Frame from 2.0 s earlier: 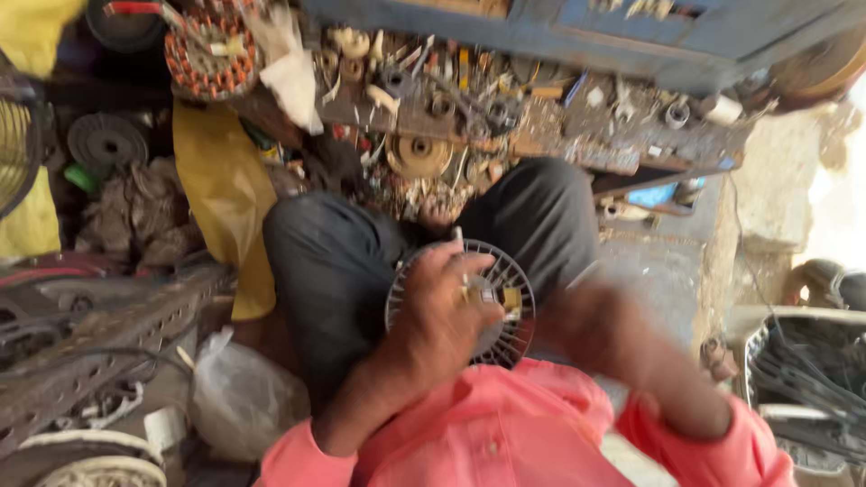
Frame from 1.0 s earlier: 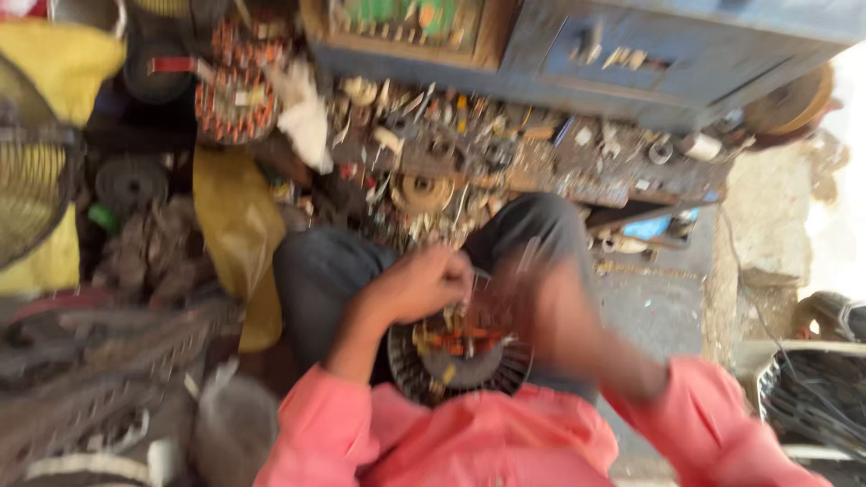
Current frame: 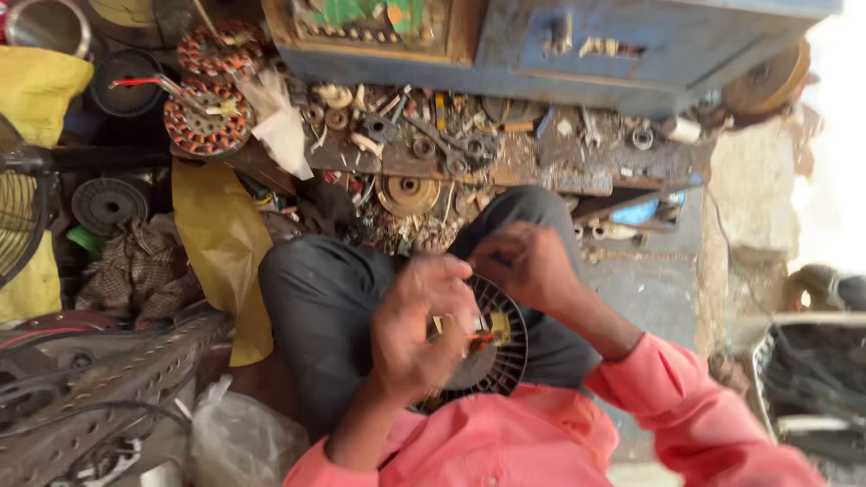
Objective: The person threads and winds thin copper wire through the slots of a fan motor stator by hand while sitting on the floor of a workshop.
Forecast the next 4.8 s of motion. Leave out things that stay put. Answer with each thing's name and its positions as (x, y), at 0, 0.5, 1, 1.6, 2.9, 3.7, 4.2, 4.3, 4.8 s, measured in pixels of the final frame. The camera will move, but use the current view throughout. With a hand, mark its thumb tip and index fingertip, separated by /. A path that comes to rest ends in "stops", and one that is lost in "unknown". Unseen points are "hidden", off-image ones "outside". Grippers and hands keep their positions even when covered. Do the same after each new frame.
fan motor stator with shaft and copper coils: (465, 333) (464, 330) (456, 318) (453, 316) (466, 327) (451, 326) (456, 337) (454, 333) (452, 327)
thin copper wire: (476, 257) (486, 276) (519, 291) (519, 285) (488, 240) (474, 271) (472, 279) (472, 280) (498, 224)
left hand: (469, 314)/(462, 308) (470, 343)/(471, 321) (470, 346)/(470, 324) (472, 339)/(469, 300) (480, 338)/(482, 310) (475, 282)/(460, 271) (484, 283)/(472, 281) (464, 282)/(453, 274) (425, 340)/(405, 289)
right hand: (474, 263)/(475, 255) (497, 282)/(496, 274) (514, 323)/(516, 313) (546, 310)/(548, 308) (489, 285)/(485, 277) (487, 267)/(495, 266) (484, 252)/(490, 246) (485, 299)/(479, 286) (485, 256)/(488, 254)

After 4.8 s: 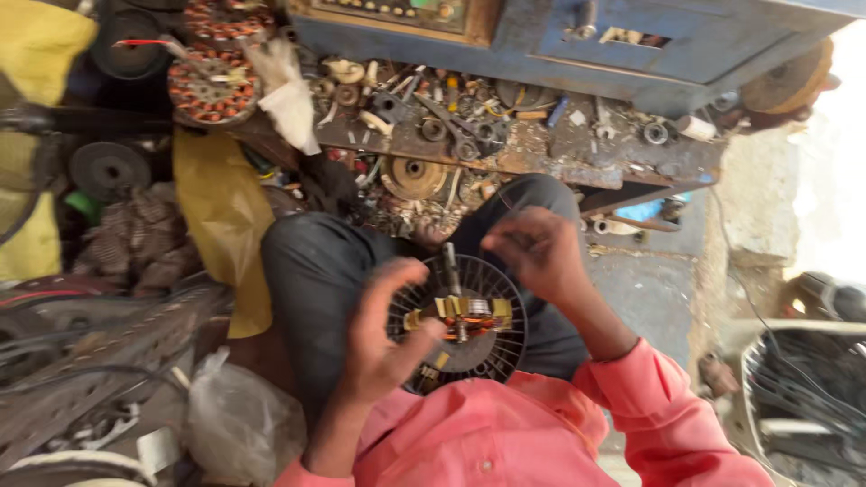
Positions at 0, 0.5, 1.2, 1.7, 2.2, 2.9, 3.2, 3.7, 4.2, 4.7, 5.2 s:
fan motor stator with shaft and copper coils: (459, 317) (464, 310) (472, 321) (498, 317) (492, 313) (485, 322) (486, 326) (468, 321) stops
thin copper wire: (505, 216) (465, 246) (465, 246) (465, 246) (465, 246) (465, 246) (465, 246) (465, 246) (465, 246) (465, 246) (485, 291)
left hand: (431, 329)/(412, 279) (443, 311)/(431, 274) (458, 294)/(453, 276) (501, 309)/(489, 309) (490, 301)/(490, 270) (488, 359)/(478, 342) (456, 343)/(448, 323) (446, 321)/(430, 311) (449, 339)/(425, 282) (452, 334)/(425, 279) (465, 328)/(463, 314)
right hand: (492, 248)/(495, 247) (527, 273)/(477, 283) (528, 294)/(483, 297) (523, 295)/(483, 302) (541, 283)/(499, 288) (545, 302)/(504, 296) (549, 304)/(507, 298) (533, 316)/(498, 304) (501, 332)/(494, 306) (490, 331)/(487, 298) (498, 307)/(496, 299)

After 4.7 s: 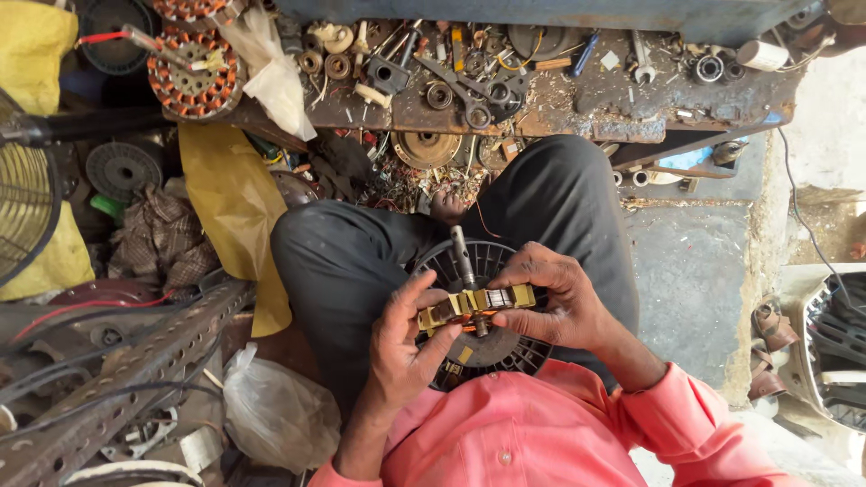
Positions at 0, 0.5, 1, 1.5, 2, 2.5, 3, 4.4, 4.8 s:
fan motor stator with shaft and copper coils: (475, 307) (474, 315) (461, 310) (467, 304) (459, 306) (462, 300) (465, 316) (464, 306) (459, 294)
thin copper wire: (483, 223) (493, 281) (504, 215) (506, 356) (494, 285) (483, 226) hidden hidden (492, 242)
left hand: (459, 326)/(428, 268) (469, 324)/(466, 310) (474, 257)/(470, 248) (458, 270)/(457, 256) (467, 244)/(467, 240) (483, 246)/(478, 242) (487, 259)/(482, 254) (475, 243)/(471, 243) (471, 308)/(470, 275)
right hand: (499, 322)/(496, 287) (507, 298)/(505, 289) (498, 260)/(498, 258) (549, 383)/(547, 372) (490, 315)/(475, 308) (512, 214)/(517, 214) (492, 229)/(490, 218) (495, 229)/(495, 220) (508, 254)/(503, 242)

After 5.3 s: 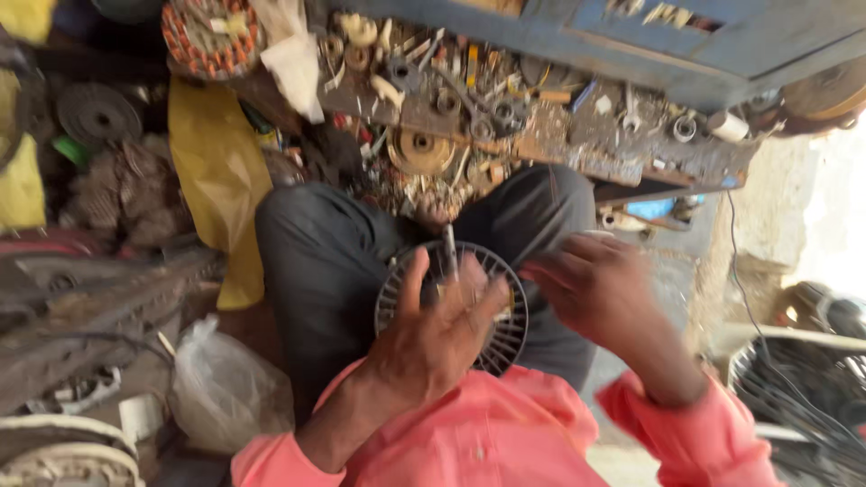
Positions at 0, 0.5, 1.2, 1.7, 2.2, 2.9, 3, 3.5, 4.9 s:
thin copper wire: (525, 262) (516, 244) (502, 216) (520, 246) (535, 270) (494, 249) (500, 252) (521, 266) hidden
left hand: (478, 331)/(490, 301) (481, 327)/(482, 326) (491, 314)/(487, 305) (485, 325)/(493, 300) (489, 326)/(484, 317) (486, 307)/(482, 295) (499, 261)/(488, 257) (475, 334)/(470, 323) (496, 269)/(487, 261)
right hand: (540, 280)/(540, 275) (513, 328)/(519, 324) (504, 246)/(498, 238) (513, 279)/(508, 267) (568, 285)/(561, 282) (512, 254)/(507, 247) (499, 223)/(501, 217) (525, 279)/(525, 269) (494, 234)/(491, 225)

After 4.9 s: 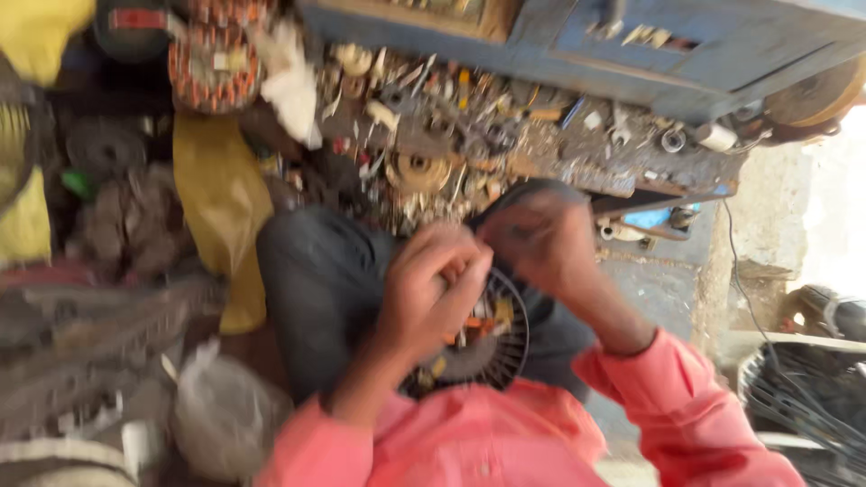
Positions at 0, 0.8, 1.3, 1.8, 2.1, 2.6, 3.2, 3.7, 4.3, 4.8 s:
fan motor stator with shaft and copper coils: (464, 321) (456, 316) (456, 316) (456, 323) (474, 311) (462, 312) (476, 308) (462, 304) (468, 314) (458, 303)
thin copper wire: hidden (482, 354) (493, 309) (503, 263) (510, 236) (516, 272) (522, 264) (528, 257) (528, 268) (528, 277)
left hand: (492, 279)/(484, 272) (457, 280)/(456, 278) (465, 275)/(463, 271) (465, 265)/(463, 261) (492, 334)/(490, 315) (480, 334)/(483, 316) (491, 324)/(490, 311) (478, 333)/(476, 320) (486, 331)/(496, 318) (477, 337)/(479, 321)
right hand: (491, 247)/(487, 238) (494, 365)/(497, 360) (489, 345)/(487, 342) (492, 324)/(493, 321) (499, 271)/(497, 261) (524, 287)/(524, 280) (501, 267)/(501, 256) (540, 277)/(535, 272) (503, 288)/(499, 276) (547, 301)/(544, 296)

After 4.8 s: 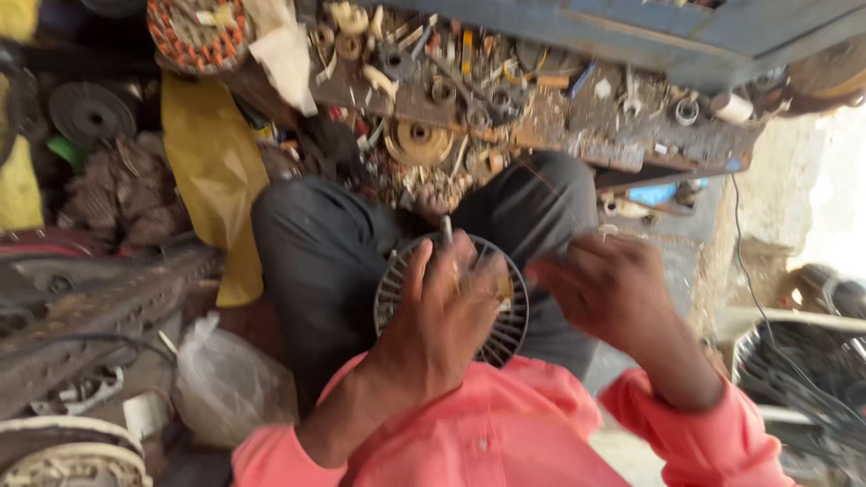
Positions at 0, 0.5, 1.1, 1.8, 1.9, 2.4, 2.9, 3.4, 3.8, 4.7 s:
fan motor stator with shaft and copper coils: (460, 291) (466, 296) (466, 289) (475, 303) (475, 321) (480, 297) (467, 304) (468, 300) (477, 314) (471, 311)
thin copper wire: (533, 261) (535, 260) (538, 260) (499, 240) (492, 236) (511, 206) (523, 230) (536, 256) (547, 278) (525, 271)
left hand: (479, 326)/(481, 310) (466, 280)/(464, 265) (477, 306)/(483, 289) (496, 327)/(511, 307) (497, 290)/(493, 281) (494, 308)/(488, 294) (493, 325)/(499, 302) (475, 318)/(477, 293) (490, 291)/(496, 282) (479, 257)/(479, 252)
right hand: (552, 286)/(549, 281) (519, 353)/(497, 354) (536, 299)/(522, 299) (515, 259)/(513, 249) (500, 230)/(498, 222) (499, 252)/(493, 236) (540, 280)/(530, 264) (524, 371)/(527, 366) (564, 278)/(575, 269) (535, 275)/(548, 263)

